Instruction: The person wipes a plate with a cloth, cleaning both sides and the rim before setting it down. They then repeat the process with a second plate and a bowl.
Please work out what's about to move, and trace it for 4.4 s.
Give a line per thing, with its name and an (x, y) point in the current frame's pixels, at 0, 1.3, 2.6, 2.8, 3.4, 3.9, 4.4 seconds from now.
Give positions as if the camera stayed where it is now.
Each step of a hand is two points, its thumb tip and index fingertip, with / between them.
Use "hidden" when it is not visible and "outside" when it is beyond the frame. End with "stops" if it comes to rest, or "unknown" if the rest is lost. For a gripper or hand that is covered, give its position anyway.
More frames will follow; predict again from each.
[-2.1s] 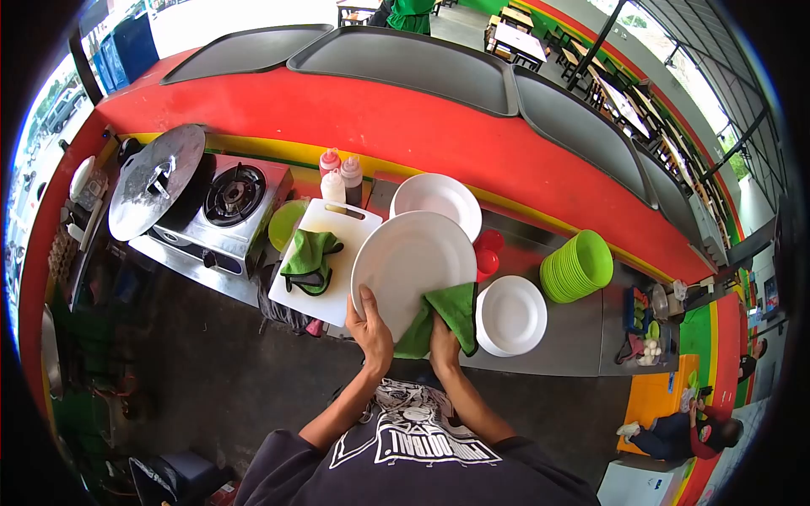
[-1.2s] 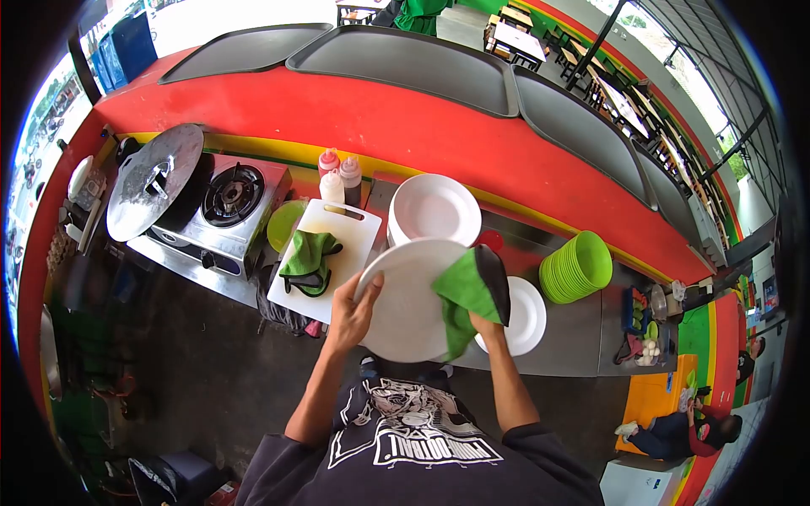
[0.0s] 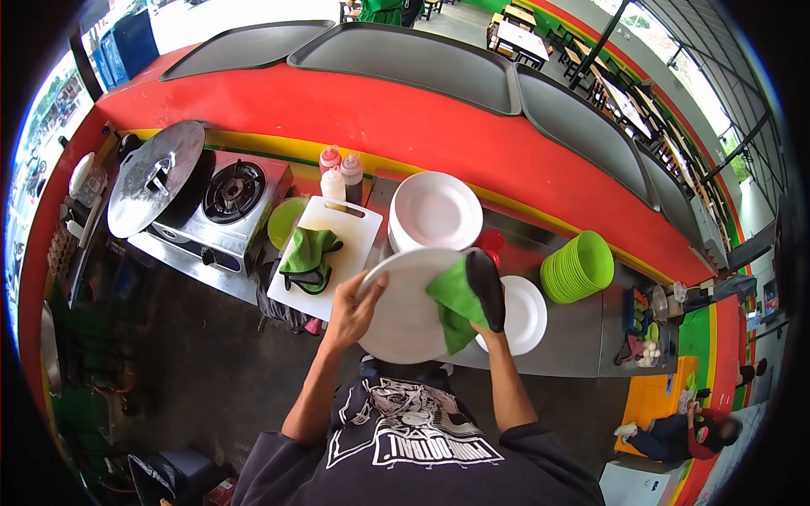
white plate: (418, 305) (440, 331) (417, 318) (411, 330) (421, 290) (417, 330) (415, 292)
green cloth with dark edging: (467, 295) (503, 337) (461, 310) (448, 301) (447, 327) (455, 309) (458, 320)
left hand: (386, 279)/(387, 280) (376, 310)/(393, 311) (387, 278)/(391, 298) (409, 287)/(396, 305) (349, 276)/(376, 290) (401, 286)/(402, 299) (347, 274)/(375, 286)
right hand: (464, 292)/(466, 274) (496, 321)/(497, 308) (460, 296)/(466, 284) (435, 298)/(444, 279) (473, 308)/(484, 299) (449, 300)/(454, 285) (472, 299)/(465, 295)

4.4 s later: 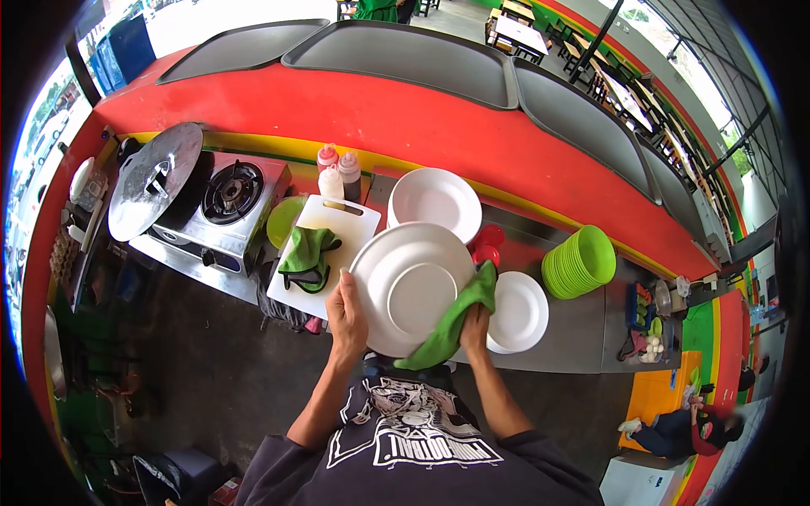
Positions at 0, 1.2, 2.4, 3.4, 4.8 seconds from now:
white plate: (413, 290) (421, 314) (424, 302) (426, 304) (431, 226)
green cloth with dark edging: (457, 318) (462, 300) (459, 299) (487, 294) (479, 252)
left hand: (343, 273)/(371, 285) (380, 288)/(394, 304) (384, 279)/(391, 305) (376, 287)/(372, 243) (402, 236)/(382, 217)
right hand: (471, 296)/(464, 292) (457, 297)/(455, 287) (471, 274)/(470, 263) (493, 289)/(480, 279) (478, 247)/(477, 237)

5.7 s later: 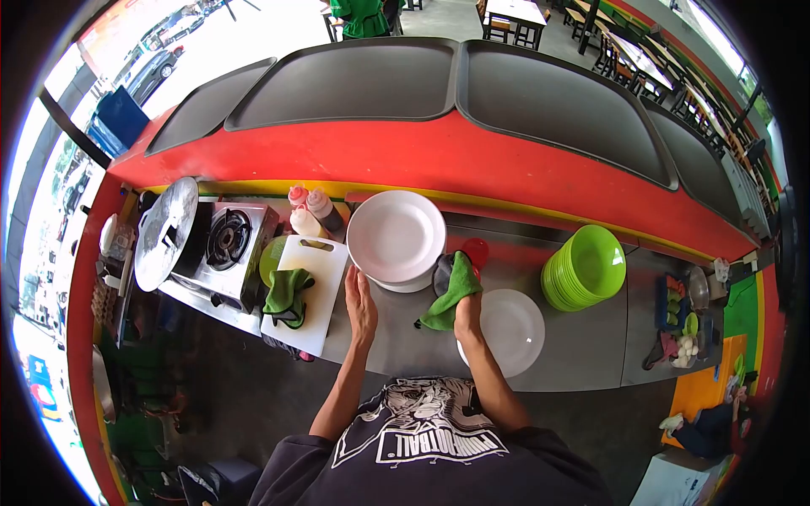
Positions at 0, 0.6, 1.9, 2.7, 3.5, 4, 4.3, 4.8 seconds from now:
white plate: (505, 333) (505, 333) (502, 340) (530, 361) (538, 361) (549, 354) (536, 348) (543, 358)
green cloth with dark edging: (451, 291) (443, 346) (547, 341) (531, 363) (554, 357) stops
left hand: (361, 274)/(353, 264) (386, 312)/(397, 308) (478, 353)/(459, 340) (498, 362)/(498, 352) (496, 360)/(501, 351) (508, 348)/(513, 342) (493, 349)/(501, 344) (496, 355)/(505, 352)
right hand: (463, 270)/(459, 256) (456, 339)/(453, 320) (548, 331)/(535, 324) (516, 384)/(510, 363) (532, 378)/(535, 348) (528, 366)/(530, 335) stops

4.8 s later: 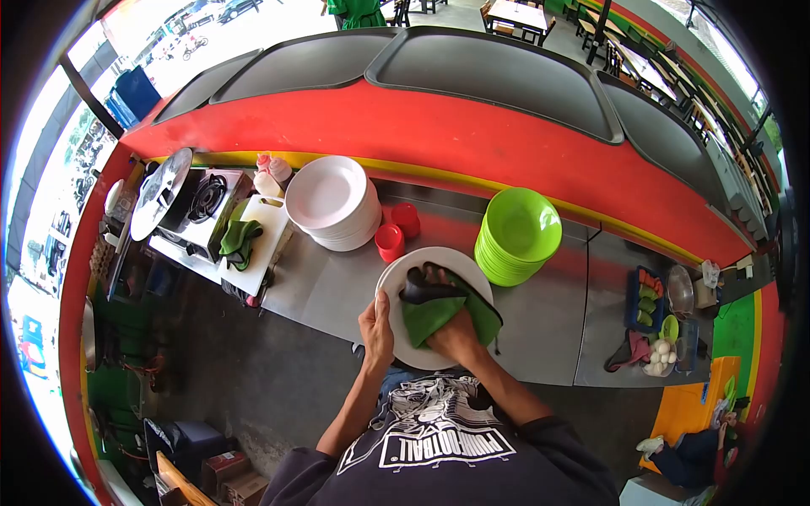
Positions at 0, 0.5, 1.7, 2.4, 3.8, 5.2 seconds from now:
white plate: (435, 309) (428, 307) (421, 349) (423, 319) (428, 340) (427, 362)
green cloth with dark edging: (443, 305) (424, 331) (457, 310) (479, 313) (474, 309) (440, 337)
left hand: (378, 292)/(396, 297) (373, 295)/(392, 301) (388, 314)/(389, 326) (375, 304)/(386, 301) (391, 305)/(395, 313) (411, 332)/(412, 320)
right hand: (418, 320)/(413, 283) (403, 353)/(394, 318) (452, 304)/(448, 285) (472, 314)/(472, 297) (467, 311)/(470, 286) (436, 328)/(449, 306)

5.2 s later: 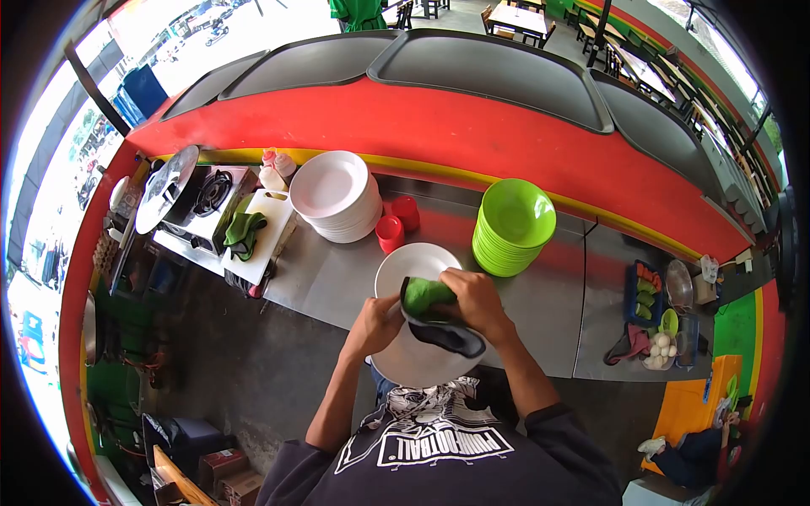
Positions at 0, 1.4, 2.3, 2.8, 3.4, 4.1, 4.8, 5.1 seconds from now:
white plate: (424, 340) (404, 302) (400, 295) (398, 321) (397, 303) (427, 321) (413, 335) (411, 323)
green cloth with dark edging: (437, 315) (443, 307) (446, 307) (446, 324) (444, 301) (518, 312) (428, 320) (459, 291)
left hand: (408, 310)/(410, 298) (353, 295)/(365, 295) (348, 292)/(361, 288) (355, 297)/(364, 298) (348, 288)/(362, 287) (358, 300)/(371, 277) (387, 305)/(386, 322) (359, 294)/(377, 318)
right hand: (432, 306)/(445, 284) (449, 296)/(459, 281) (449, 298)/(454, 279) (449, 317)/(453, 300) (446, 288)/(450, 270) (490, 300)/(480, 284) (415, 312)/(420, 267) (447, 288)/(464, 256)

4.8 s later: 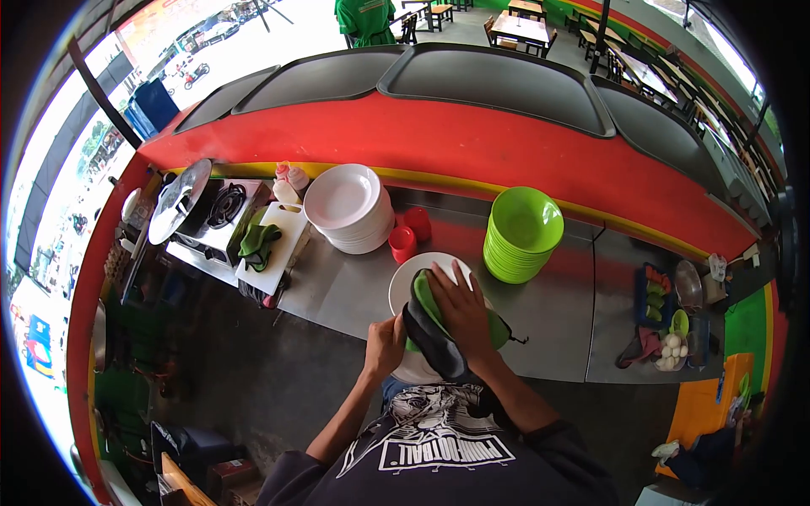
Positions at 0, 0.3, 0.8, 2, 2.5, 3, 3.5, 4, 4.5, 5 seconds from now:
white plate: (428, 339) (425, 327) (431, 343) (440, 338) (432, 320) (435, 324) (409, 297) (418, 285) (407, 299) (392, 282)
green cloth with dark edging: (442, 324) (472, 295) (436, 315) (438, 313) (483, 298) (430, 316) (450, 311) (431, 321) (439, 291) (452, 274)
left hand: (402, 310)/(401, 328) (374, 299)/(392, 324) (393, 309)/(407, 331) (398, 302)/(415, 312) (377, 300)/(398, 314) (381, 288)/(405, 299) (346, 289)/(374, 292) (353, 289)/(382, 299) (356, 299)/(375, 318) (322, 273)/(336, 271)
right hand: (429, 316)/(434, 272) (460, 293)/(476, 262) (435, 310)/(436, 272) (433, 305)/(437, 267) (483, 298)/(478, 292) (412, 335)/(410, 292) (445, 315)/(466, 271) (405, 353)/(389, 320) (455, 260)/(456, 238) (448, 252)/(429, 244)

